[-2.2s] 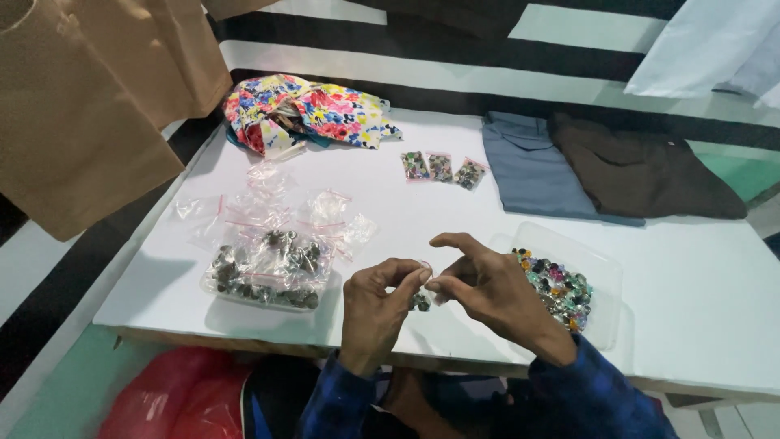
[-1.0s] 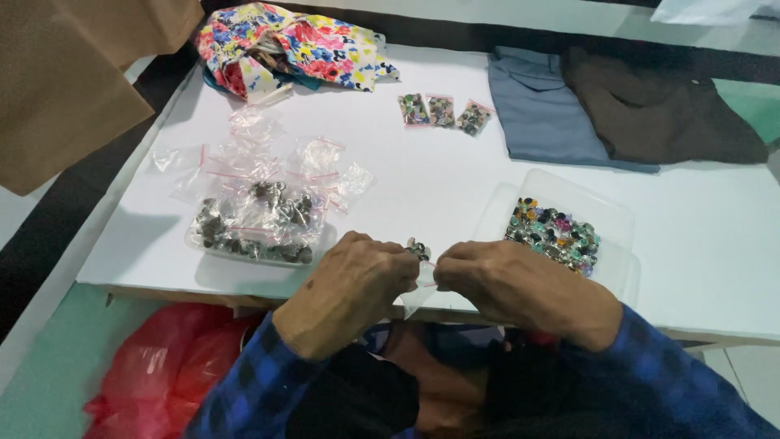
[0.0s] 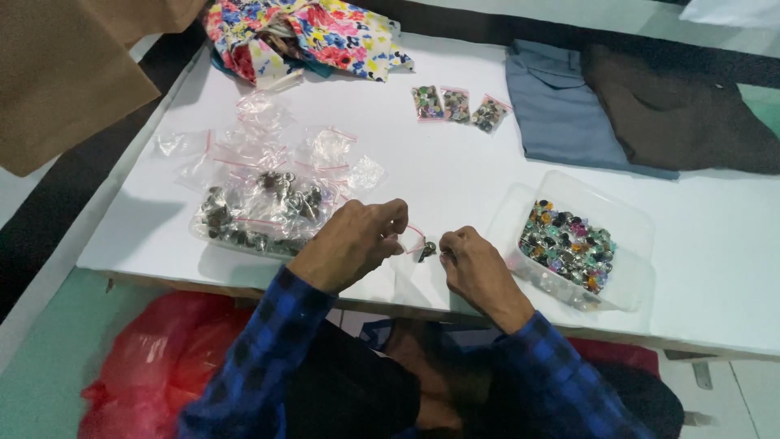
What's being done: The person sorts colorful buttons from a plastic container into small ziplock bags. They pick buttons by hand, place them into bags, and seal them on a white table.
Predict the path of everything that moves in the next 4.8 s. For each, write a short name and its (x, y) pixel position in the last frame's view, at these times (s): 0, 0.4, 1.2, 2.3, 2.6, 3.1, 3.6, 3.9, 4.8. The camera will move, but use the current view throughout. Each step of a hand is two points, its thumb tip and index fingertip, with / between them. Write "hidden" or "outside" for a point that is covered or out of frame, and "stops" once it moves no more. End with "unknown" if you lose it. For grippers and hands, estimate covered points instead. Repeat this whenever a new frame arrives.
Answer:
small clear ziplock bag: (407, 248) (398, 242) (396, 243) (412, 248) (408, 249) (389, 240) (397, 240) (398, 240) (403, 236)
first bunch of dark buttons: (444, 248) (447, 238) (431, 226) (427, 230) hidden hidden hidden hidden hidden
second bunch of dark buttons: (428, 250) (428, 250) (428, 250) hidden hidden (420, 253) (421, 249) (433, 248) (425, 223)
left hand: (395, 251)/(403, 233) (388, 239)/(398, 213) (383, 236)/(391, 217) (405, 237)/(405, 229) (397, 234)/(400, 228) (373, 231)/(378, 228) (385, 235)/(390, 226) (389, 237)/(393, 223) (396, 236)/(402, 205)
right hand: (444, 257)/(441, 247) (445, 237)/(445, 222) (441, 222)/(429, 211) (431, 224)/(417, 221) (423, 222)/(408, 212) (427, 259)/(415, 242) (423, 255)/(416, 250) (433, 253)/(426, 245) (432, 226)/(422, 210)

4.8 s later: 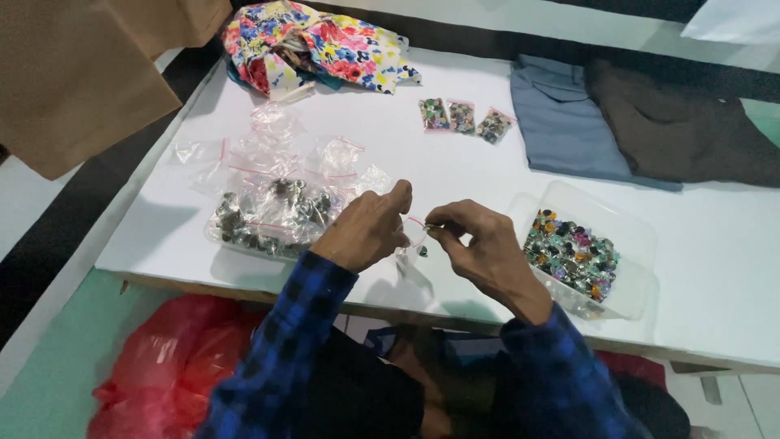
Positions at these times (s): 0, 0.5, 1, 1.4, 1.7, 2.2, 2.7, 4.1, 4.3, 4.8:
small clear ziplock bag: (408, 241) (403, 245) (404, 242) (412, 238) (418, 229) (419, 242) (419, 235) (421, 216) (423, 214) (429, 218)
dark green button: (423, 251) (420, 250) (416, 228) hidden hidden hidden hidden hidden hidden hidden
left hand: (401, 241)/(408, 211) (392, 240)/(398, 212) (396, 242)/(403, 211) (411, 240)/(408, 211) (426, 205)/(408, 192) (422, 208)/(413, 212) (423, 209)/(416, 211) (401, 208)/(394, 199) (401, 208)/(395, 199) (402, 225)/(402, 225)
right hand: (436, 231)/(427, 215) (427, 249)/(422, 237) (422, 230)/(413, 220) (407, 258)/(431, 198) (423, 225)/(431, 188) (422, 211)/(419, 211) (428, 208)/(422, 206) (429, 219)/(441, 192) (429, 214)/(441, 192) (434, 208)/(445, 188)

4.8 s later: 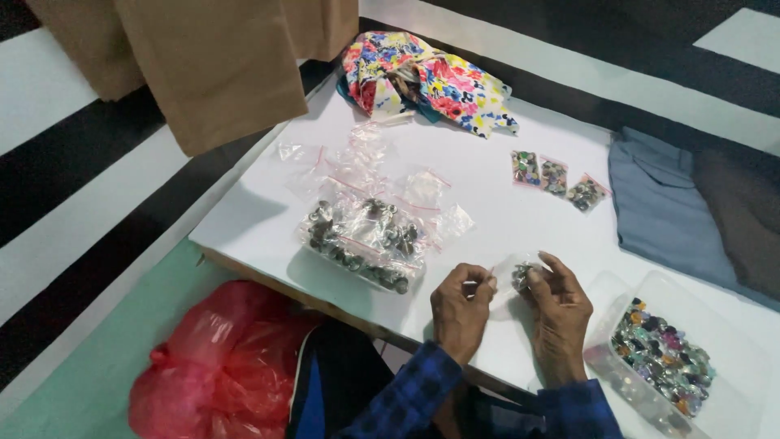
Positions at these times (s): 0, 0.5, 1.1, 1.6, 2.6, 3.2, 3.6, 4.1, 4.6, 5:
small clear ziplock bag: (512, 278) (397, 242) (328, 230) (340, 241) (356, 237) stops
left hand: (491, 281)/(491, 281) (364, 262)/(360, 259) (312, 225)/(293, 212) (317, 230)/(315, 217) (575, 347)/(579, 337) (628, 400)/(614, 387) (617, 327)/(646, 327) (632, 344)/(648, 329) (634, 346)/(651, 333) (642, 335)/(662, 329)
right hand: (530, 273)/(543, 254) (408, 226)/(412, 214) (337, 230)/(332, 203) (340, 233)/(330, 209) (605, 299)/(599, 299) (661, 378)/(644, 355) (680, 379)/(666, 361) (675, 342)/(663, 342) (682, 379)/(657, 357) (684, 358)/(660, 347)

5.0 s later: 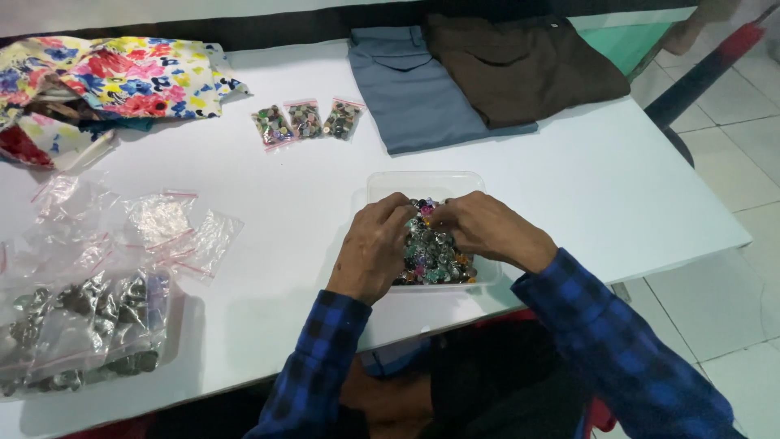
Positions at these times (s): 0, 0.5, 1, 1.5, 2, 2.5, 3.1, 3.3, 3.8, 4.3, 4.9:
left hand: (404, 231)/(417, 215) (399, 231)/(413, 211) (411, 239)/(416, 214) (410, 237)/(417, 234) (410, 235)/(417, 231) (408, 234)/(415, 227) (272, 283)/(273, 277) (269, 287)/(275, 276) (281, 285)/(280, 277) (287, 281)/(282, 269) (394, 231)/(406, 216)
right hand: (446, 227)/(432, 226) (437, 225)/(431, 226) (426, 231)/(417, 223) (446, 243)/(430, 244) (431, 225)/(417, 219) (423, 223)/(410, 204) (289, 281)/(285, 276) (294, 281)/(295, 273) (291, 284)/(293, 269) (325, 329)/(325, 312) (433, 239)/(425, 235)

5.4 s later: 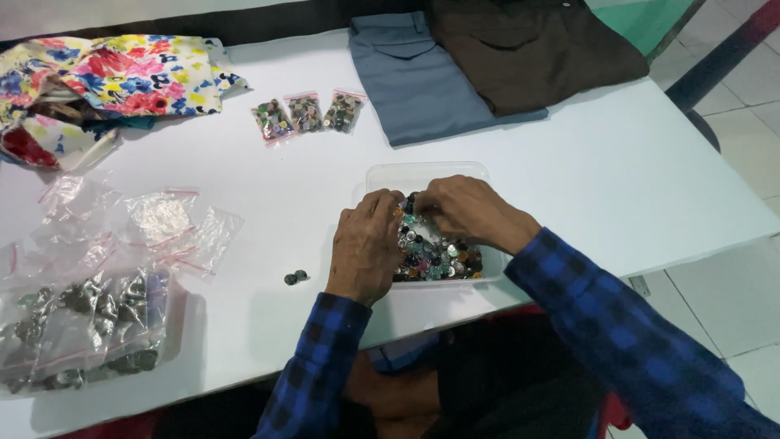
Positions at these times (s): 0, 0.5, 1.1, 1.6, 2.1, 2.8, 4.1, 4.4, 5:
left hand: (396, 218)/(405, 203) (386, 218)/(401, 199) (389, 227)/(399, 197) (389, 232)/(402, 196) (392, 231)/(403, 202) (410, 230)/(414, 221) (402, 225)/(409, 220) (404, 220)/(408, 213) (266, 313)/(259, 314)
right hand: (431, 212)/(423, 213) (443, 217)/(435, 214) (408, 219)/(400, 220) (432, 212)/(424, 210) (421, 219)/(417, 216) (431, 213)/(421, 209) (423, 211)/(419, 206) (414, 221)/(405, 211) (289, 315)/(284, 305)

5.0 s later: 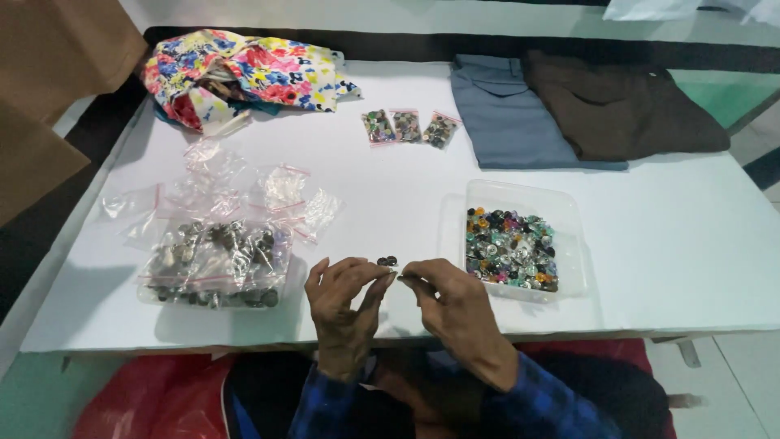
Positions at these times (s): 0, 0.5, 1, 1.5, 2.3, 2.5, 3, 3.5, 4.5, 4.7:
left hand: (391, 275)/(387, 274) (374, 272)/(373, 266) (371, 271)/(366, 260) (381, 275)/(369, 257) (488, 239)/(510, 224) (491, 236)/(517, 214) (489, 230)/(514, 209) (482, 234)/(511, 206) (507, 239)/(514, 234) (504, 237)/(515, 227)
right hand: (406, 282)/(404, 272) (391, 272)/(391, 261) (389, 269)/(393, 255) (393, 272)/(398, 252) (533, 242)/(524, 238) (547, 222)/(527, 216) (532, 237)/(518, 234) (544, 218)/(531, 217) (546, 221)/(533, 225) (542, 225)/(528, 226)

